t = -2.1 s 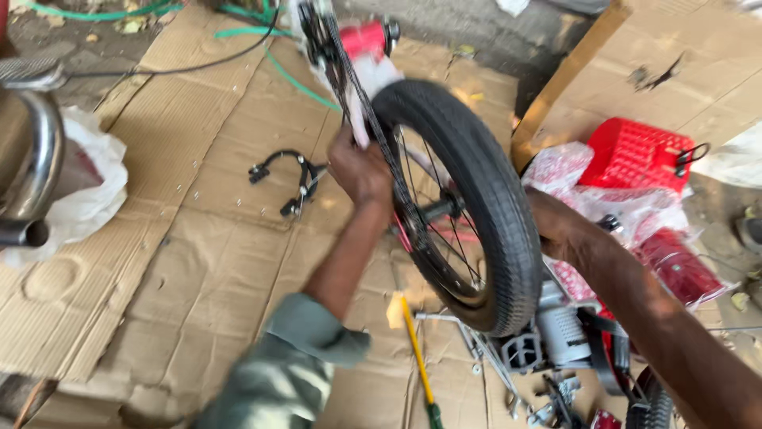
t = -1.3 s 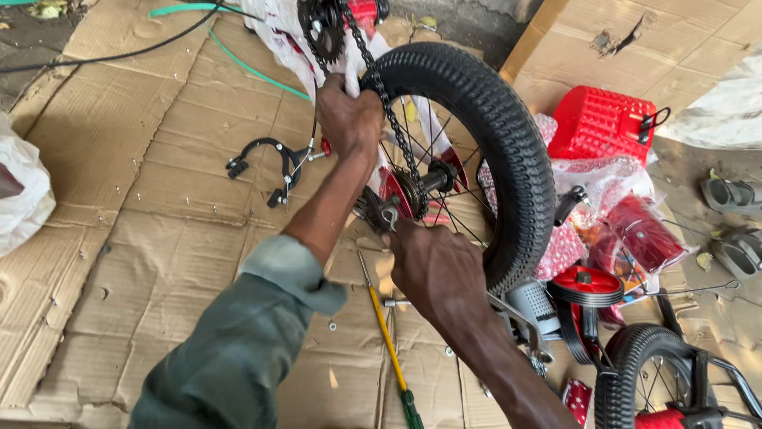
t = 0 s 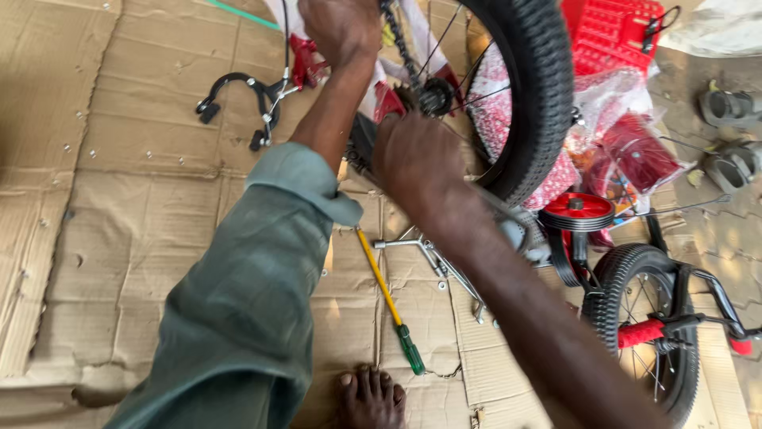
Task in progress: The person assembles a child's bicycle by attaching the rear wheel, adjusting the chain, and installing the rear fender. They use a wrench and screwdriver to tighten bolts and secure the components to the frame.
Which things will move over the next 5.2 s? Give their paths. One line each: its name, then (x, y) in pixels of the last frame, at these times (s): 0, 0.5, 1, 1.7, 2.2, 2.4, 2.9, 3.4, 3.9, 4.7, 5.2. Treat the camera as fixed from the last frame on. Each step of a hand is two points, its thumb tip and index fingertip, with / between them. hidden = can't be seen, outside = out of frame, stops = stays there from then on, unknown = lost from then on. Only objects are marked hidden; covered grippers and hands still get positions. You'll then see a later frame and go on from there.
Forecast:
red child's bicycle frame with rear wheel: (411, 42) (397, 53) (385, 51) (377, 34) (364, 24) (363, 9) outside outside (399, 42) outside outside
silver offset ring wrench: (390, 159) (398, 182) (394, 184) (391, 189) (348, 241) stops
left hand: (354, 4)/(334, 3) outside/(313, 9) (316, 1)/(309, 0) outside (334, 4)/outside (360, 16)/outside (363, 26)/(335, 32) (421, 36)/(335, 42) (462, 97)/(378, 112) (329, 123)/outside (199, 95)/(227, 12)
right hand: (389, 128)/(406, 150) (406, 238)/(419, 235) (409, 235)/(420, 226) (392, 232)/(409, 227) (452, 2)/outside outside outside outside outside outside outside

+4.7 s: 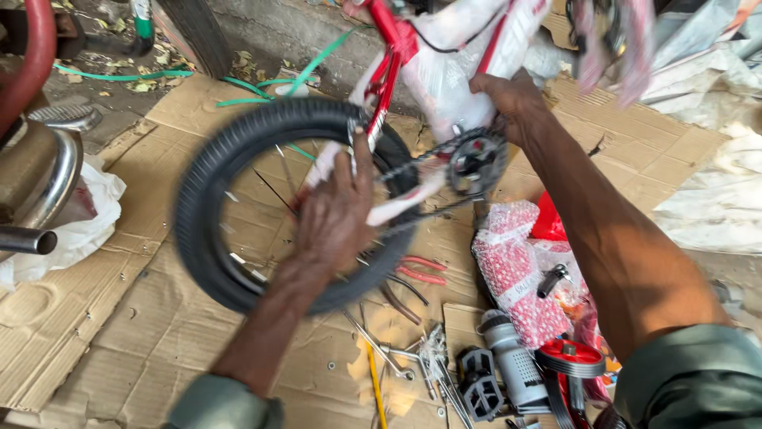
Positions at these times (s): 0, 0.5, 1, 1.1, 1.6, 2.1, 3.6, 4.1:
red child's bicycle frame with rear wheel: (387, 155) (342, 146) (338, 162) (336, 165) (338, 146) (342, 129) (325, 148) (325, 148)
black caliper brake: (319, 205) (319, 205) (319, 205) (319, 205) (319, 205) (372, 224) (362, 94) (307, 124)
left hand: (372, 225)/(354, 134) (294, 199)/(327, 158) (319, 185)/(321, 139) (321, 141)/(298, 88) (314, 114)/(249, 96) (317, 113)/(258, 88) (277, 40)/(257, 33) (303, 106)/(270, 79)
right hand: (471, 88)/(481, 82) (410, 126)/(397, 128) (398, 137)/(387, 141) (398, 143)/(392, 150) (362, 228)/(402, 208) (404, 191)/(362, 202) (369, 104)/(361, 111) (385, 170)/(381, 174)

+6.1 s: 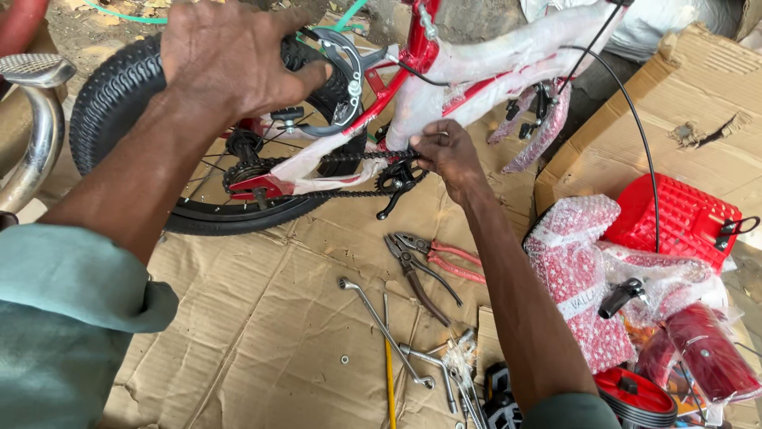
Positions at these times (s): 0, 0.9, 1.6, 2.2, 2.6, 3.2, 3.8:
right hand: (416, 140)/(420, 134) (417, 138)/(415, 133) (419, 133)/(418, 131) (367, 245)/(361, 243) (422, 241)/(431, 223) (421, 172)/(425, 135) (415, 165)/(418, 136)

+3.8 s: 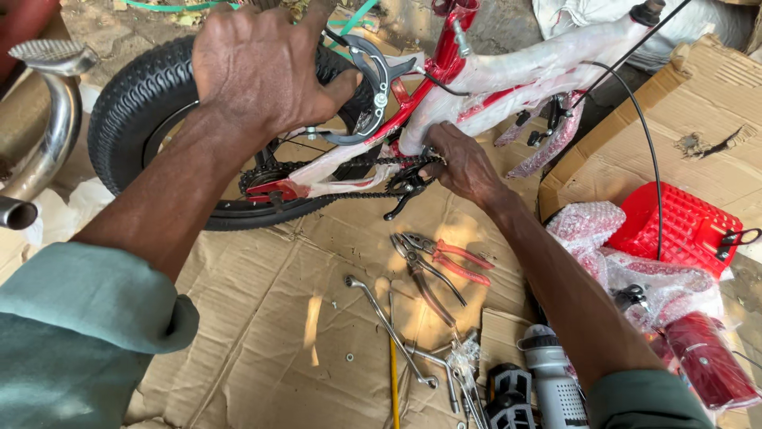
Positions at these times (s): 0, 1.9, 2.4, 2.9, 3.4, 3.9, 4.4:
red child's bicycle frame with rear wheel: (375, 131) (380, 133) (384, 135) (390, 134) (386, 138) stops
red-handled pliers: (446, 254) (441, 254) (465, 262) (457, 222) (470, 210) (465, 210) (471, 206)
left hand: (350, 75)/outside (360, 77)/(323, 7) (364, 89)/(330, 0) (364, 82)/outside (365, 88)/(319, 19) (364, 86)/(319, 29) (367, 90)/(321, 14)
right hand: (426, 171)/(430, 143) (448, 277)/(453, 243) (454, 249)/(444, 255) (452, 218)/(439, 220) (456, 200)/(447, 206) (435, 213)/(450, 221) (448, 219)/(462, 217)

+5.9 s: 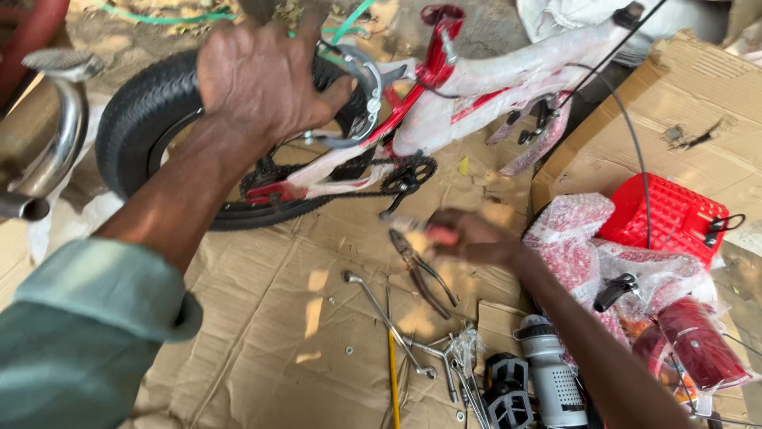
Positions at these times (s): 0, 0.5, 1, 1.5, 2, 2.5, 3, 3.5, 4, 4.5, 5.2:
red child's bicycle frame with rear wheel: (371, 133) (377, 132) (380, 130) (392, 113) (387, 117) (414, 130) (361, 151) (333, 173) (337, 177) stops
black caliper brake: (366, 99) (374, 94) (373, 93) (384, 82) (384, 82) (384, 82) (384, 82) (384, 82) (384, 82) hidden hidden
red-handled pliers: (429, 230) (395, 279) stops
left hand: (351, 84)/outside (355, 75)/outside (354, 78)/outside (368, 138)/(339, 93) (340, 166)/(327, 116) (384, 159)/(372, 88) (346, 143)/(327, 100) (304, 150)/(288, 134) (351, 184)/(331, 157) stops
right hand: (430, 254)/(427, 234) (424, 174)/(423, 142) (417, 170)/(422, 148) (481, 101)/(472, 97) (481, 112)/(479, 99) (494, 94)/(486, 89) (469, 120)/(462, 120) (447, 174)/(443, 177) (428, 213)/(426, 219) (430, 226)/(432, 224) (341, 300)/(330, 286)

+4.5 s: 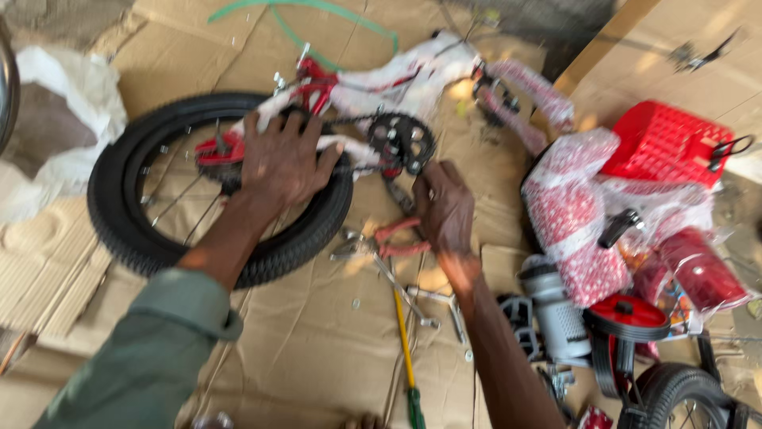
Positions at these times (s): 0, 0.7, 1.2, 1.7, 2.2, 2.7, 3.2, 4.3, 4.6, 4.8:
cartoon-printed chain guard: hidden hidden hidden hidden hidden hidden hidden hidden (438, 141) (337, 182)
left hand: (339, 147)/(315, 119) (336, 151)/(315, 118) (339, 155)/(318, 125) (351, 175)/(321, 121) (345, 180)/(312, 130) (345, 179)/(313, 117) (345, 184)/(313, 122) (365, 157)/(339, 110) (388, 181)/(406, 166) (326, 186)/(338, 163)
right hand: (423, 184)/(425, 181) (338, 268)/(325, 255) (386, 271)/(381, 260) (428, 269)/(428, 259) (465, 274)/(463, 270) (680, 270)/(676, 258) (560, 162)/(562, 159) (516, 265)/(531, 236) (358, 318)/(356, 281) (311, 341)/(325, 290)

